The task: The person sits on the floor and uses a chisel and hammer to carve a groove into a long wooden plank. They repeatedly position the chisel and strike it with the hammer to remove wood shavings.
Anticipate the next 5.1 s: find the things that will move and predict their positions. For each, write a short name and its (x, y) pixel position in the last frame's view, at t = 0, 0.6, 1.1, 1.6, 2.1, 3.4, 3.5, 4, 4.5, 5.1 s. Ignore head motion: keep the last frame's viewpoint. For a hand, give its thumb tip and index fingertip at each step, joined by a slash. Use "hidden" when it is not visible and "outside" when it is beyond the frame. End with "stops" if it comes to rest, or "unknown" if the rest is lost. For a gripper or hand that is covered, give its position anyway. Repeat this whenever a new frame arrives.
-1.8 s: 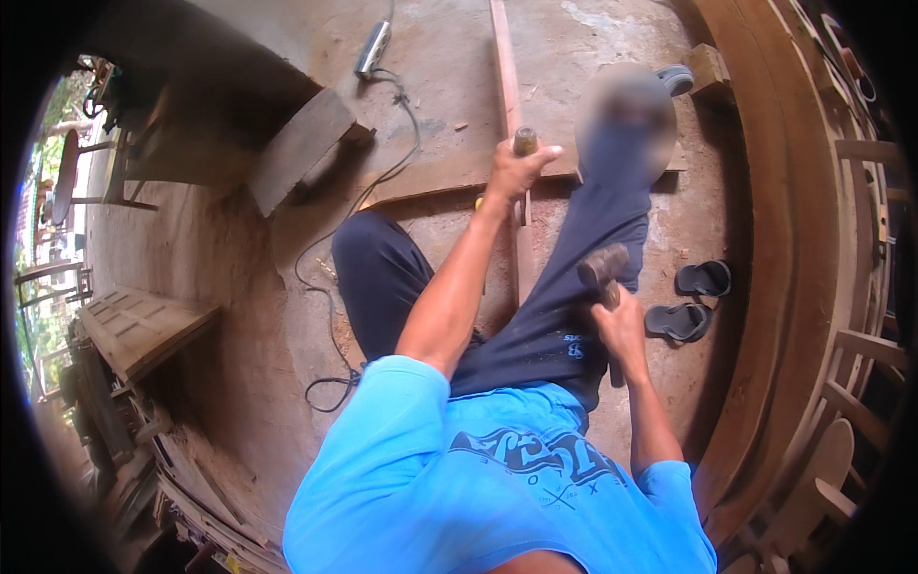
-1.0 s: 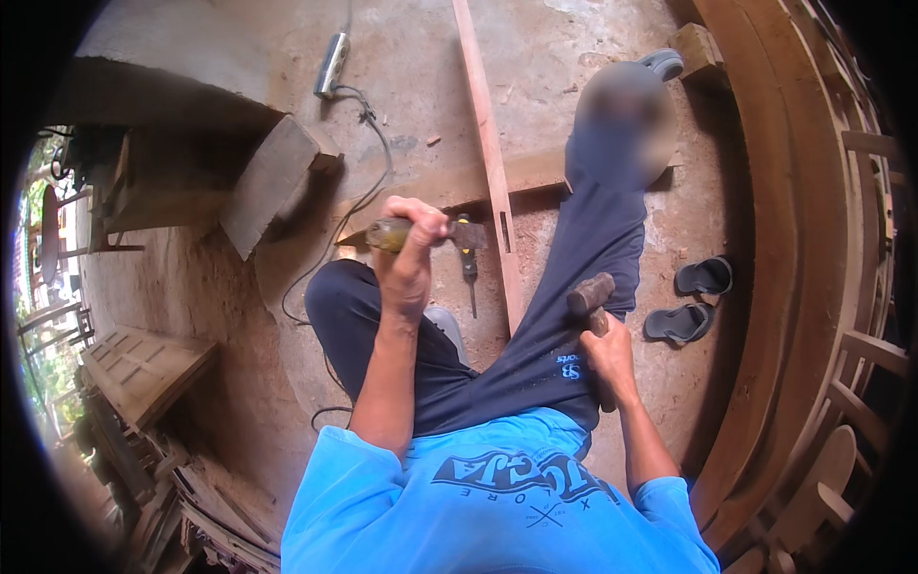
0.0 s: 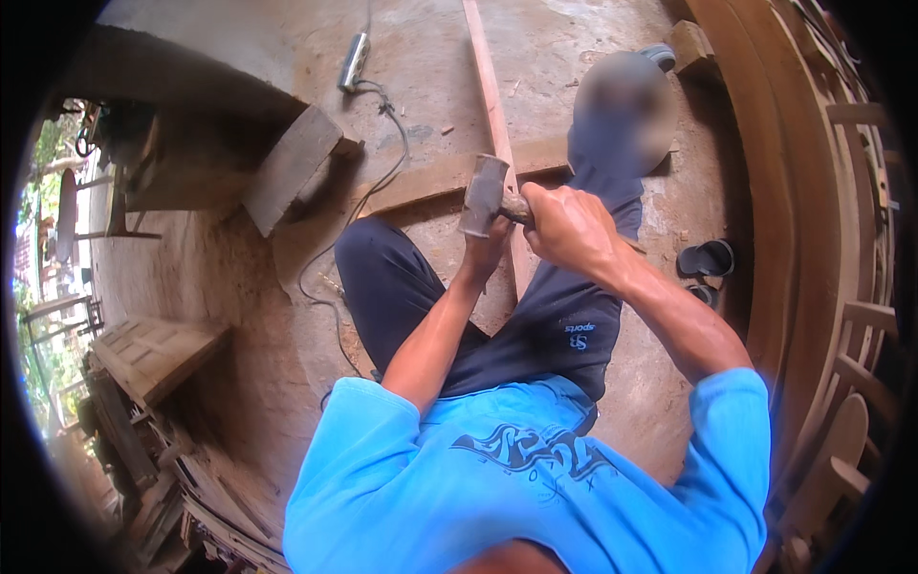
wide chisel with olive-green handle: hidden hidden (498, 203) (490, 227) (412, 236) (422, 247) stops
hammer with wooden handle: (514, 208) (526, 199) (548, 218) (600, 291) (602, 279) (597, 272) (599, 271) (607, 221) (526, 161) (525, 140)
narrow chisel with yellow and black handle: (471, 216) (471, 216) (471, 216) (471, 216) (471, 216) (466, 131) (471, 129) (493, 138) (506, 170) (503, 153)
left hand: (518, 205)/(513, 196) (525, 199)/(521, 188) (525, 197)/(517, 195) (524, 205)/(507, 210) (463, 217)/(449, 202) (473, 119)/(462, 119) (483, 118)/(471, 117) (517, 138)/(501, 129) (525, 168)/(521, 150) (530, 151)/(528, 139)
right hand: (529, 224)/(533, 200) (540, 217)/(541, 190) (560, 243)/(569, 228) (592, 308)/(595, 308) (589, 294)/(595, 295) (585, 289)/(591, 289) (585, 289)/(592, 289) (595, 243)/(601, 244) (542, 179)/(548, 164) (536, 163)/(546, 154)

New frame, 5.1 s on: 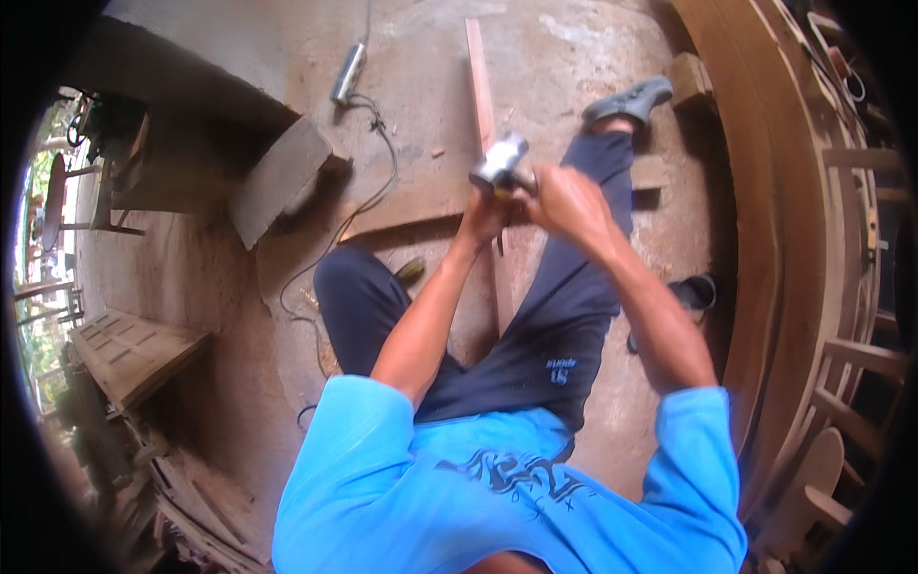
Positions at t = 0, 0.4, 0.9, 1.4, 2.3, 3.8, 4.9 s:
hammer with wooden handle: (519, 177) (583, 194) (568, 165) (600, 292) (590, 294) (586, 289) (545, 263)
narrow chisel with yellow and black handle: (496, 192) (492, 160) (488, 150) (490, 146) (488, 197) (492, 251) hidden
left hand: (523, 185)/(521, 173) (518, 155)/(508, 159) (508, 150)/(502, 153) (507, 149)/(503, 154) (501, 205)/(482, 205) (520, 246)/(500, 246) (519, 245)/(514, 228)
right hand: (529, 201)/(538, 191) (579, 217)/(588, 212) (566, 194)/(571, 189) (593, 309)/(594, 309) (580, 308)/(582, 307) (575, 304)/(579, 304) (549, 274)/(548, 241)

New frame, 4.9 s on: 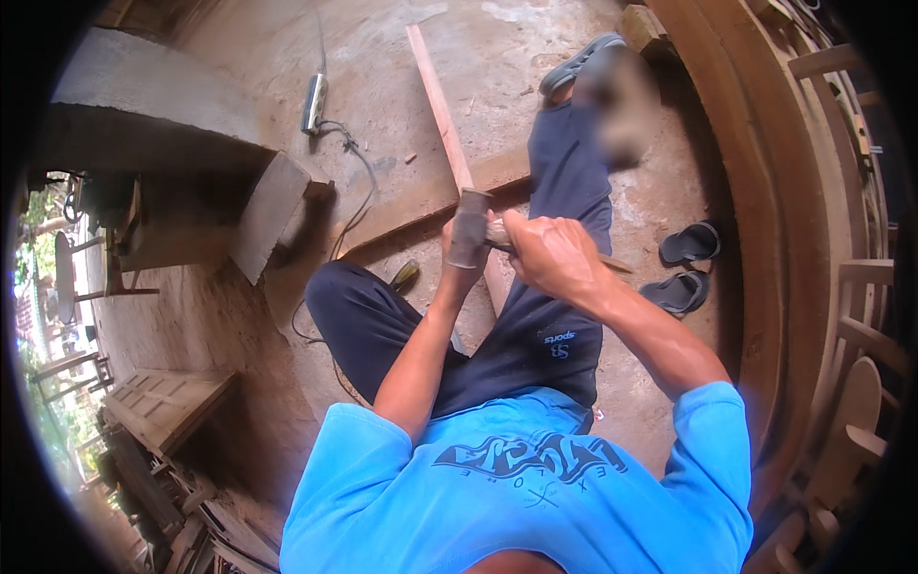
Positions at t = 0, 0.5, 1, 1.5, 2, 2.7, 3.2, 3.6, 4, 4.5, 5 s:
hammer with wooden handle: (495, 235) (632, 296) (617, 301) (617, 301) (617, 301) (617, 301) (617, 301) (617, 301) (617, 301) (631, 312) (639, 318)
narrow chisel with yellow and black handle: hidden (468, 191) (481, 271) (490, 272) (496, 297) (498, 285) (555, 192) (554, 289) (544, 317) (551, 318) (541, 308)
left hand: (493, 227)/(486, 212) (487, 142)/(485, 168) (503, 262)/(502, 261) (503, 288)/(504, 281) (506, 319)/(486, 288) (480, 298)/(477, 288) (465, 248)/(446, 241) (402, 184)/(404, 188) (546, 339)/(567, 312) (560, 343)/(568, 303) (551, 321)/(549, 293)
right hand: (519, 248)/(510, 216) (624, 289)/(634, 291) (460, 278)/(467, 253) (501, 269)/(488, 272) (490, 279)/(485, 285) (491, 279)/(495, 293) (563, 154)/(543, 174) (559, 263)/(543, 272) (555, 287)/(532, 289) (644, 333)/(648, 325) (627, 327)/(634, 320)

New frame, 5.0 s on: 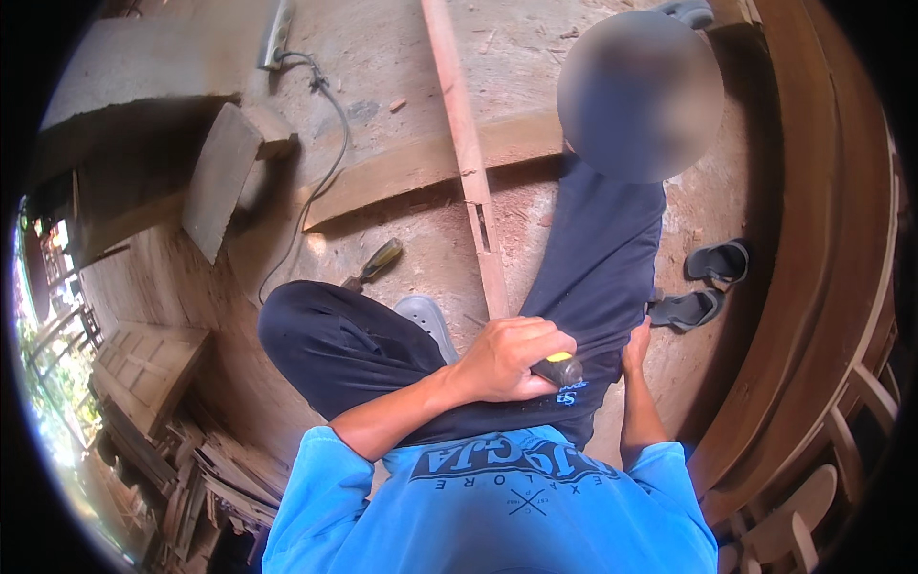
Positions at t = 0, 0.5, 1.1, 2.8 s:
hammer with wooden handle: (643, 319) (638, 310) (677, 322) (601, 383)
narrow chisel with yellow and black handle: (552, 367) (538, 350) (413, 264) (482, 342)
left hand: (561, 381)/(566, 353) (569, 365)/(558, 339) (467, 272)/(448, 260) (530, 333)/(527, 289)
right hand: (629, 325)/(637, 318) (624, 311)/(635, 309) (660, 321)/(660, 327) (574, 384)/(581, 359)

